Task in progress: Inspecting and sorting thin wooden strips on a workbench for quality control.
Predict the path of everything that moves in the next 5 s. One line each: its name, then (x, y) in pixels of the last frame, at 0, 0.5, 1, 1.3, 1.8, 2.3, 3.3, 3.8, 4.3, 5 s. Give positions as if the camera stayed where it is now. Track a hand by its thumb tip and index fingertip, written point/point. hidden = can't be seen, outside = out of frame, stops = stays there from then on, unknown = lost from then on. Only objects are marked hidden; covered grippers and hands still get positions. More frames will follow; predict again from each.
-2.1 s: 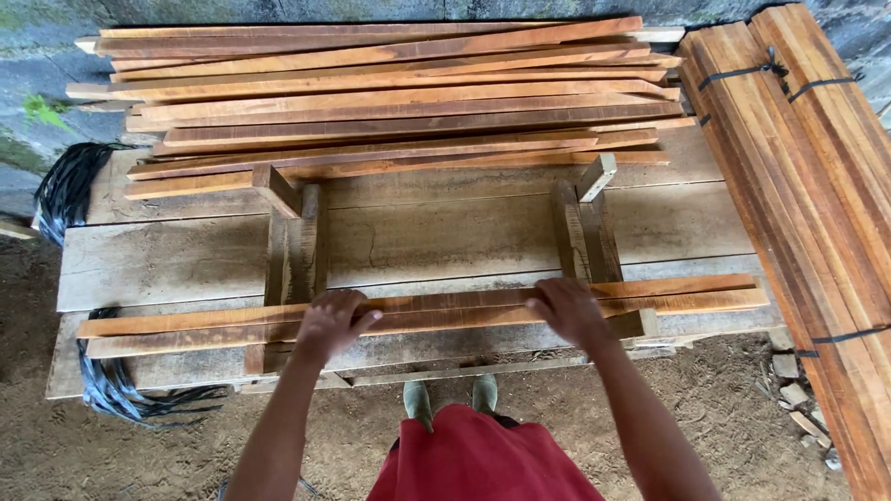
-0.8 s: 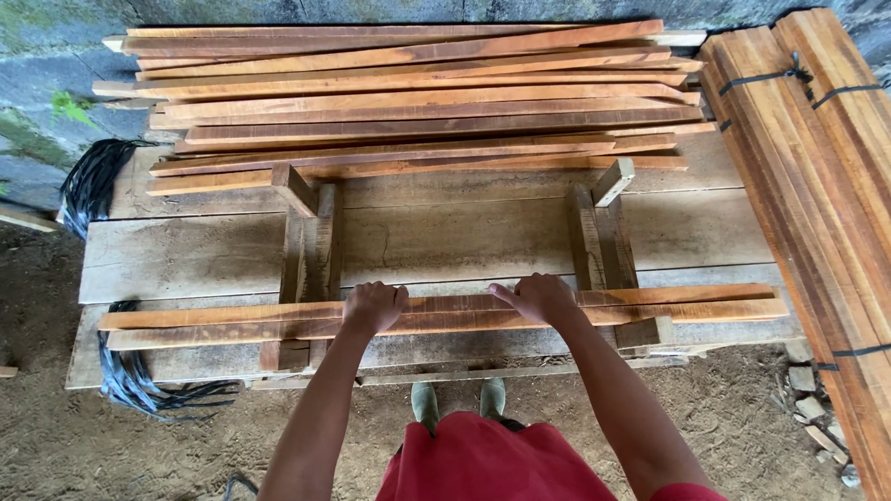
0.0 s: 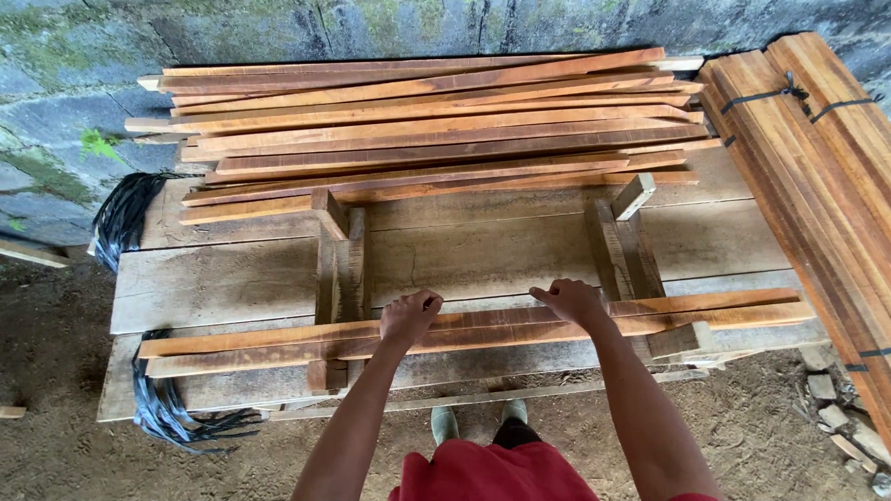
golden-brown wooden strip: (422, 102) (422, 102) (422, 102) (422, 102) (422, 102) (452, 98) (445, 127) (458, 160) (477, 236) (471, 282)
left hand: (441, 306)/(437, 305) (449, 313)/(436, 314) (439, 265)/(422, 261) (409, 203)/(406, 202) (391, 164)/(388, 144) (388, 123)/(386, 103) (405, 139)/(396, 125) (415, 182)/(396, 162) (428, 260)/(409, 245) (431, 286)/(418, 296)
right hand: (531, 294)/(552, 306) (536, 305)/(551, 314) (532, 235)/(543, 237) (536, 187)/(541, 183) (534, 142)/(532, 116) (525, 101)/(530, 76) (563, 127)/(555, 107) (555, 163)/(569, 135) (560, 237)/(573, 224) (544, 275)/(560, 282)

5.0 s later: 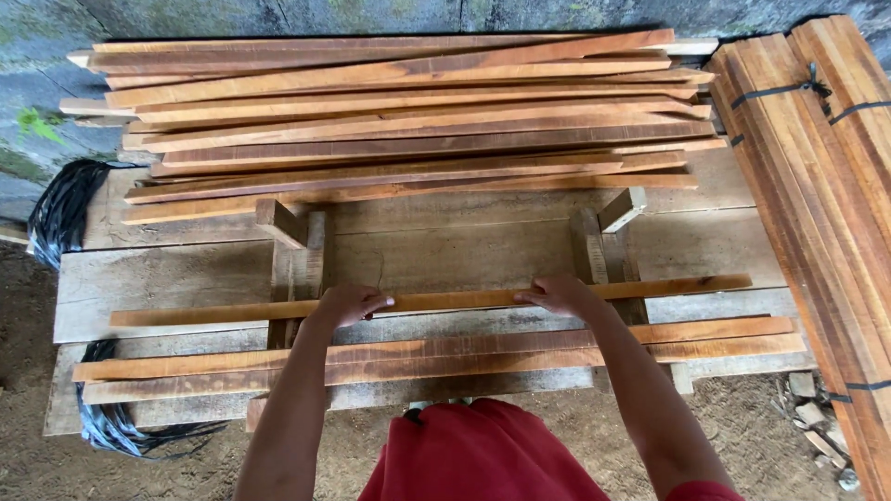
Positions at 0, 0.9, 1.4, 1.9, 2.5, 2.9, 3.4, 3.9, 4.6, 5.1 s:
golden-brown wooden strip: (434, 301) (429, 328) (424, 325) (426, 319) (437, 321) stops
reddish wooden strip with dark patch: (393, 70) (393, 70) (393, 70) (393, 70) (393, 70) (393, 70) (393, 70) (393, 70) (402, 84) (415, 97)
left hand: (389, 303)/(377, 312) (409, 333)/(378, 340) (388, 335)/(367, 340) (366, 329)/(356, 321) (372, 317)/(353, 324) (380, 306)/(361, 311) (358, 210)/(353, 194) (347, 149)/(341, 126) (336, 106)/(331, 85) (330, 108)/(330, 103)
right hand: (518, 296)/(537, 302) (500, 329)/(520, 336) (545, 322)/(549, 332) (550, 317)/(558, 309) (548, 301)/(568, 313) (544, 292)/(562, 298) (530, 195)/(525, 175) (523, 126)/(520, 98) (510, 85)/(513, 60) (520, 86)/(522, 74)

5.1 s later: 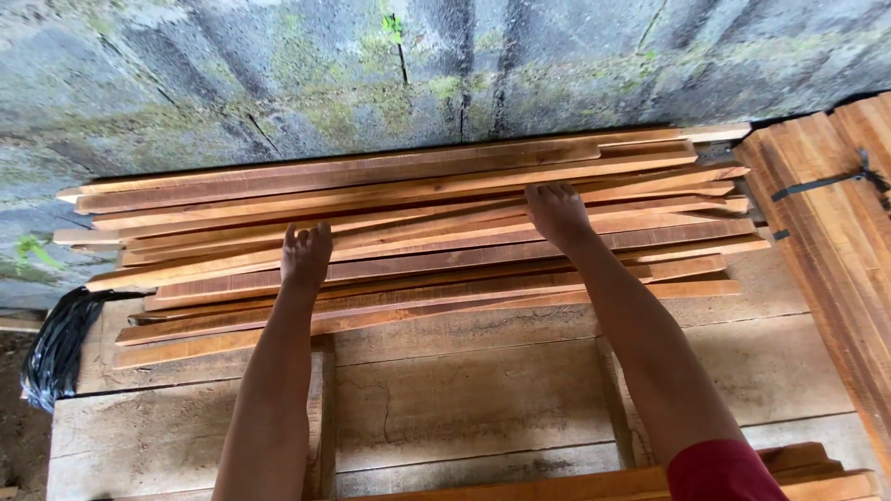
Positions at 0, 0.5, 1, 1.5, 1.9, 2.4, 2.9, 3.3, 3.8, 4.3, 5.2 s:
reddish wooden strip with dark patch: (415, 227) (387, 278) (400, 340) (430, 451) (433, 500) outside outside outside outside outside outside
left hand: (322, 240)/(321, 237) (315, 280)/(308, 270) (319, 361)/(313, 333) (365, 459)/(329, 423) outside/(351, 479) outside outside outside outside/(358, 500) outside outside
right hand: (534, 208)/(535, 198) (554, 245)/(549, 235) (586, 326)/(588, 301) (604, 438)/(607, 398) (599, 484)/(611, 447) outside outside outside outside/(611, 496) outside outside

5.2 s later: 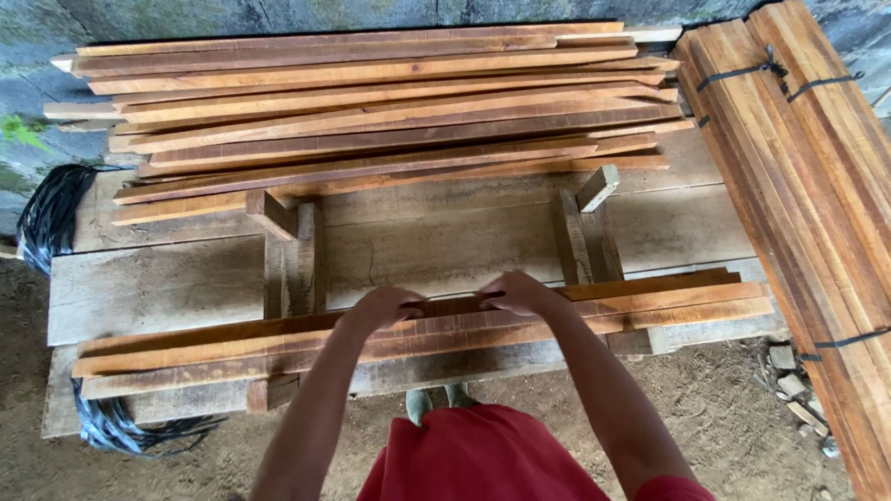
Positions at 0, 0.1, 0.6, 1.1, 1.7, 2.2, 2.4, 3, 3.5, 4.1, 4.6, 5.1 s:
left hand: (415, 315)/(426, 303) (383, 320)/(386, 308) (344, 323)/(338, 308) (341, 315)/(342, 312) (341, 323)/(339, 319) (340, 319)/(329, 302) (343, 321)/(332, 298) (359, 314)/(359, 314) (384, 317)/(380, 305) (344, 316)/(343, 312) (383, 305)/(384, 307) (408, 307)/(410, 306)
right hand: (480, 309)/(482, 307) (513, 306)/(507, 301) (548, 303)/(548, 286) (543, 305)/(542, 288) (559, 301)/(555, 295) (552, 302)/(562, 281) (547, 297)/(550, 280) (546, 301)/(538, 298) (522, 306)/(516, 298) (557, 297)/(558, 296) (513, 297)/(511, 297) (481, 303)/(478, 300)

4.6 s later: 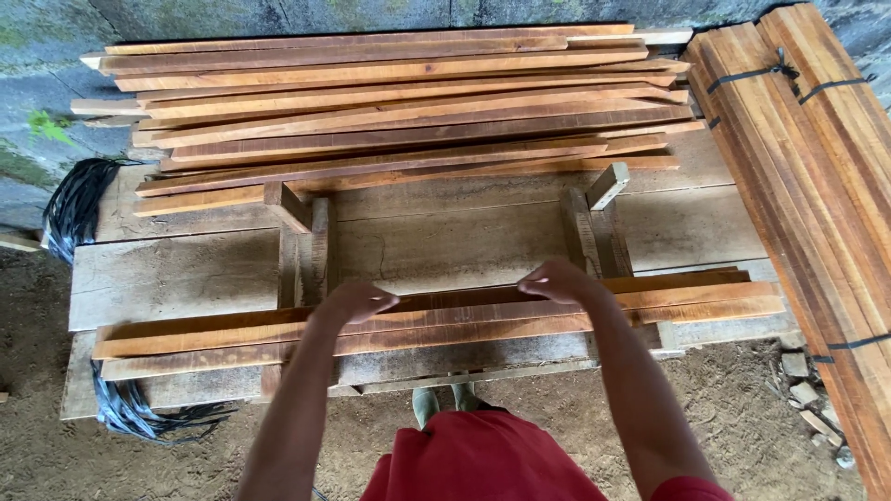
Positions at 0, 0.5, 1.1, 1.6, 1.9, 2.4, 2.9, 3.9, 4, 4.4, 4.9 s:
light orange wooden strip: (409, 90) (409, 90) (409, 90) (409, 90) (409, 90) (412, 94) (419, 91) (423, 182) (416, 200) (429, 250) (444, 270)
left hand: (394, 298)/(394, 300) (419, 300)/(420, 299) (388, 232)/(393, 230) (369, 166)/(366, 150) (361, 126)/(359, 111) (351, 117)/(348, 105) (345, 118)/(339, 98) (353, 198)/(343, 188) (352, 220)/(340, 203) (357, 265)/(354, 258) (388, 286)/(365, 264)
right hand: (523, 291)/(520, 292) (491, 296)/(488, 294) (498, 207)/(499, 204) (501, 139)/(500, 138) (491, 105)/(488, 97) (489, 92)/(488, 83) (499, 98)/(505, 80) (537, 161)/(535, 148) (538, 186)/(540, 176) (548, 249)/(545, 232) (547, 269)/(552, 254)

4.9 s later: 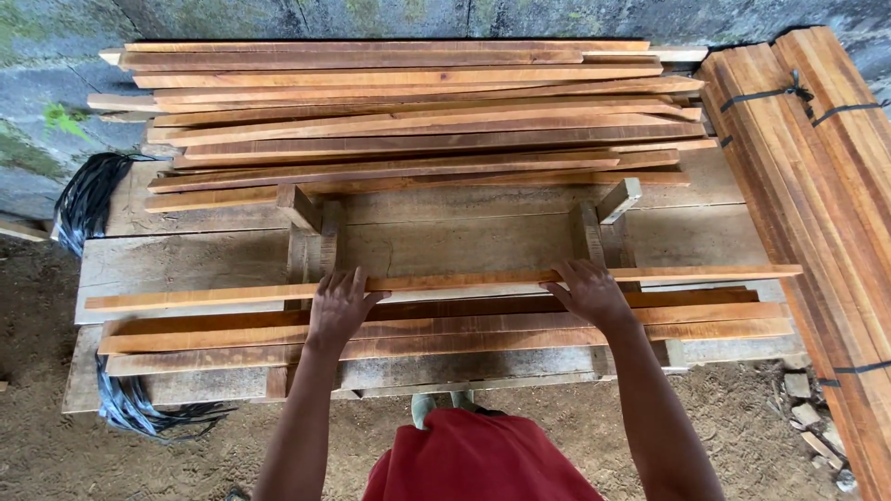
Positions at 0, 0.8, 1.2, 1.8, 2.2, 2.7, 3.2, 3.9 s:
light orange wooden strip: (443, 283) (448, 303) (439, 311) (441, 313) (449, 300) (441, 313) stops
left hand: (384, 296)/(362, 272) (385, 312)/(377, 301) (374, 319)/(372, 312) (407, 319)/(400, 315) (384, 309)/(366, 296) (375, 321)/(369, 312) (367, 319)/(351, 308) (368, 317)/(359, 314)
right hand: (549, 285)/(555, 270) (546, 306)/(548, 293) (548, 314)/(546, 300) (521, 314)/(521, 308) (552, 304)/(565, 291) (555, 311)/(555, 299) (560, 312)/(567, 298) (551, 309)/(557, 303)

